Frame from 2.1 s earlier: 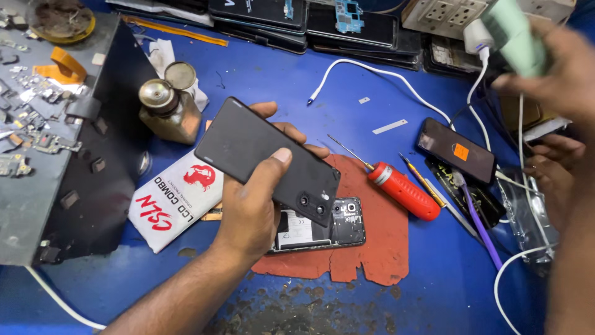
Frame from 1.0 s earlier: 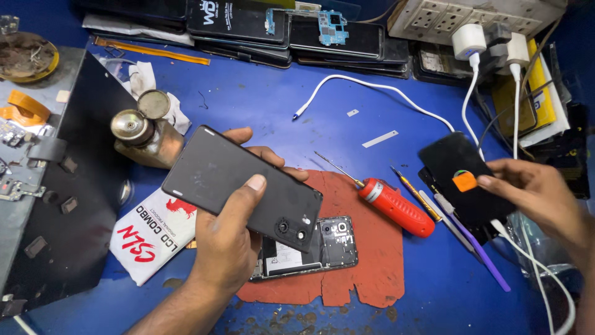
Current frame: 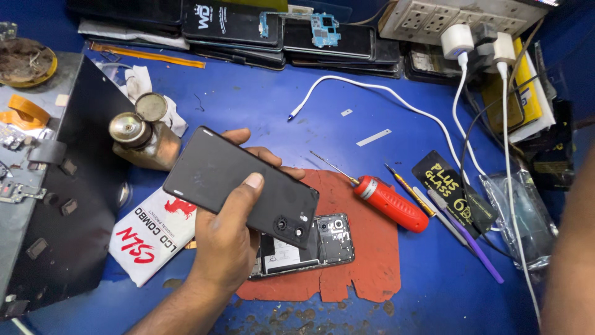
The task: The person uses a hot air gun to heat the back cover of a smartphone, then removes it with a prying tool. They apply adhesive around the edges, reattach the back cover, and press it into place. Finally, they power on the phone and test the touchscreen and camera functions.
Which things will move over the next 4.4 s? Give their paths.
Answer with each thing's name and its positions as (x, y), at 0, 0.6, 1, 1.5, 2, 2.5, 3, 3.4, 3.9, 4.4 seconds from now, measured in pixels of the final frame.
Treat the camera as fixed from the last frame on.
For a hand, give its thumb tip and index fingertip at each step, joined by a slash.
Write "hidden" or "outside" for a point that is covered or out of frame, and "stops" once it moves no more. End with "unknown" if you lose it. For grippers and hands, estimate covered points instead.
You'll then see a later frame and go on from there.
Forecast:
black phone back cover: (242, 186) outside hidden hidden hidden hidden hidden hidden hidden hidden
red rotary glue remover tool: (390, 204) (390, 204) (390, 204) outside outside outside outside outside outside outside
left hand: (252, 180)/(245, 134) outside/(78, 299) unknown

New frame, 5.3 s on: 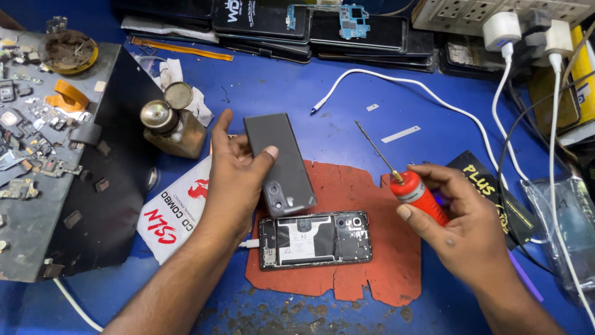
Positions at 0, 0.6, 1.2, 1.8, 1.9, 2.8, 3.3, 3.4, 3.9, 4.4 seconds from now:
black phone back cover: (280, 164) (272, 151) stops
red rotary glue remover tool: (424, 202) (386, 244) (388, 269) (394, 281) (394, 284) (389, 256) (320, 276) (319, 273) stops
long thin metal blade: (401, 134) (401, 134) (401, 134) (401, 134) (401, 134) (401, 134) (401, 134) (405, 138) (404, 140) (370, 161)
left hand: (273, 148)/(235, 111) (325, 213)/(336, 194) (339, 240)/(343, 226) (321, 240)/(313, 229) (322, 242)/(309, 235) (337, 216)/(342, 187) (330, 201)/(348, 222) (333, 201)/(349, 223) stops
right hand: (400, 209)/(413, 169) (372, 257)/(362, 214) (374, 278)/(355, 246) (382, 293)/(357, 265) (385, 299)/(354, 270) (374, 256)/(380, 220) (432, 139)/(431, 126) (429, 136)/(426, 120) (424, 150)/(425, 139) (390, 179)/(397, 177)

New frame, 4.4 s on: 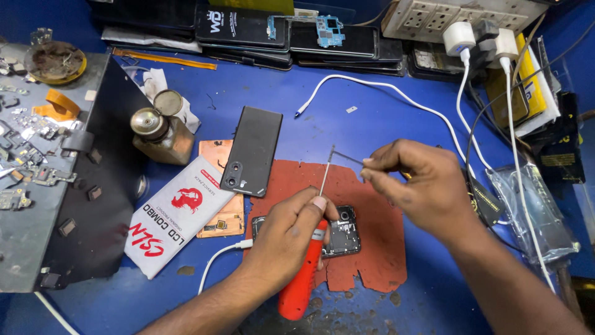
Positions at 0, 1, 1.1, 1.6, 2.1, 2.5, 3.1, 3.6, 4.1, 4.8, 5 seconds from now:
black phone back cover: (252, 152) (252, 152) (252, 152) (252, 152) (252, 152) (252, 152) (252, 152) (260, 158) (253, 143) (282, 179) (288, 185)
red rotary glue remover tool: (303, 270) (299, 285) (299, 285) (296, 273) (322, 245) (320, 253) (349, 258) (387, 207) (380, 209) (403, 216) (409, 229)
long thin metal blade: (350, 158) (323, 175) (334, 168) (348, 178) (359, 186) stops
left hand: (320, 201)/(333, 220) (324, 217)/(328, 240) (328, 218)/(330, 241) (312, 206)/(326, 228) (282, 191)/(306, 200) (235, 171)/(256, 185) (252, 154)/(257, 161) (260, 167)/(234, 128) (261, 158)/(250, 136) (268, 177)/(284, 150) (266, 179)/(284, 151)
right hand: (370, 174)/(376, 171) (356, 181)/(352, 177) (369, 171)/(370, 168) (382, 184)/(382, 181) (315, 270)/(309, 219) (318, 284)/(313, 255) (347, 284)/(337, 254) (376, 228)/(373, 194) (382, 210)/(370, 186) (386, 225)/(414, 188) (394, 236)/(412, 209)

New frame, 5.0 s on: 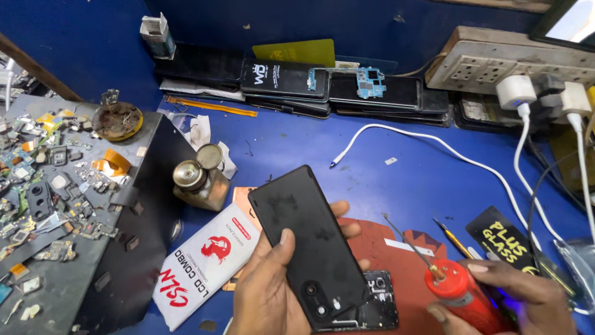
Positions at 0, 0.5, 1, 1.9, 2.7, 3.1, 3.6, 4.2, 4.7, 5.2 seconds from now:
black phone back cover: (309, 244) (294, 224) (276, 222) (268, 217) (276, 228) (269, 225) (262, 223) (256, 221) stops
red rotary glue remover tool: (465, 302) (455, 287) (440, 277) (441, 275) (436, 281) (435, 282) (432, 282) (424, 294) (425, 290) (420, 299)
left hand: (284, 229)/(308, 194) (272, 223)/(288, 177) (277, 215)/(263, 166) (268, 212)/(256, 163) (243, 193)/(298, 201) (234, 194)/(292, 197) (223, 200)/(282, 192) (216, 204)/(277, 190) (218, 203)/(273, 187) (219, 208)/(247, 161)
right hand: (443, 308)/(468, 276) (434, 294)/(457, 260) (427, 281)/(439, 248) (427, 280)/(442, 248) (432, 289)/(436, 262) (432, 293)/(435, 262) (425, 288)/(434, 258) (417, 294)/(421, 265) (415, 293)/(420, 260) (412, 301)/(416, 268)

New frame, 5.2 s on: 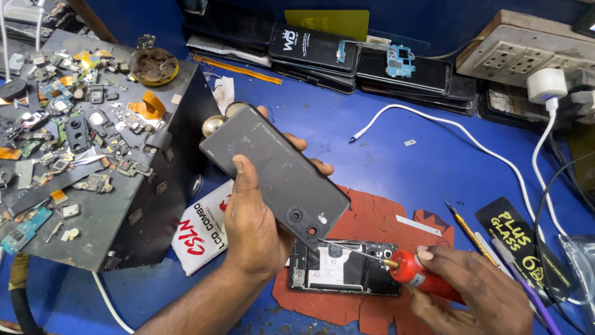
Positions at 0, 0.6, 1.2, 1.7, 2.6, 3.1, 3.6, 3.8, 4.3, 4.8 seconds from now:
black phone back cover: (275, 175) (276, 168) (284, 174) (266, 166) (306, 195) (324, 206) (341, 207) (355, 224) (368, 264) (368, 265)
red rotary glue remover tool: (428, 278) (419, 281) (412, 282) (420, 281) (466, 246) (465, 225) stops
purple toothbrush: (532, 295) (532, 295) (532, 295) (532, 295) (532, 295) (532, 295) (593, 258) (459, 289) (446, 267) (464, 246)
left hand: (234, 158)/(265, 116) (235, 171)/(260, 108) (251, 180)/(272, 116) (227, 170)/(254, 105) (298, 183)/(322, 169) (325, 202)/(331, 184) (324, 181)/(358, 181) (323, 184)/(374, 194) (347, 203)/(401, 224) (346, 205)/(402, 233)
right hand: (418, 280)/(429, 247) (403, 285)/(420, 251) (391, 286)/(409, 254) (401, 280)/(422, 252) (429, 250)/(457, 222) (524, 237)/(537, 223) (564, 267)/(572, 260) (452, 286)/(459, 271) (427, 240)/(434, 241) (438, 220)/(448, 223)

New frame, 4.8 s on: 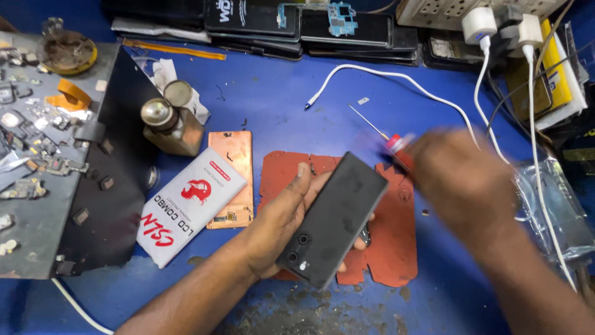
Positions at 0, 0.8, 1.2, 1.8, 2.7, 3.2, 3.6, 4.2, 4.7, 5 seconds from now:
black phone back cover: (333, 221) (321, 191) (322, 194) (326, 203) (317, 193) (335, 229) (335, 225) (368, 202) (469, 121) (460, 124)
purple toothbrush: (386, 154) (381, 150) (343, 244) (396, 168) (367, 240) (419, 141) (412, 168) (407, 199) stops
left hand: (301, 163)/(364, 184) (310, 168)/(342, 161) (291, 158)/(348, 174) (303, 163)/(353, 180) (274, 147)/(345, 157) (301, 167)/(372, 183) (304, 165)/(369, 189) (311, 161)/(332, 182) (294, 197)/(291, 171) (295, 251)/(303, 194)
right hand: (395, 163)/(405, 163) (393, 160)/(402, 153) (366, 242)/(375, 238) (408, 175)/(421, 166) (382, 244)/(389, 235) (425, 144)/(438, 143) (424, 174)/(428, 164) (413, 187)/(411, 164) (455, 163)/(453, 150) (441, 167)/(443, 145)

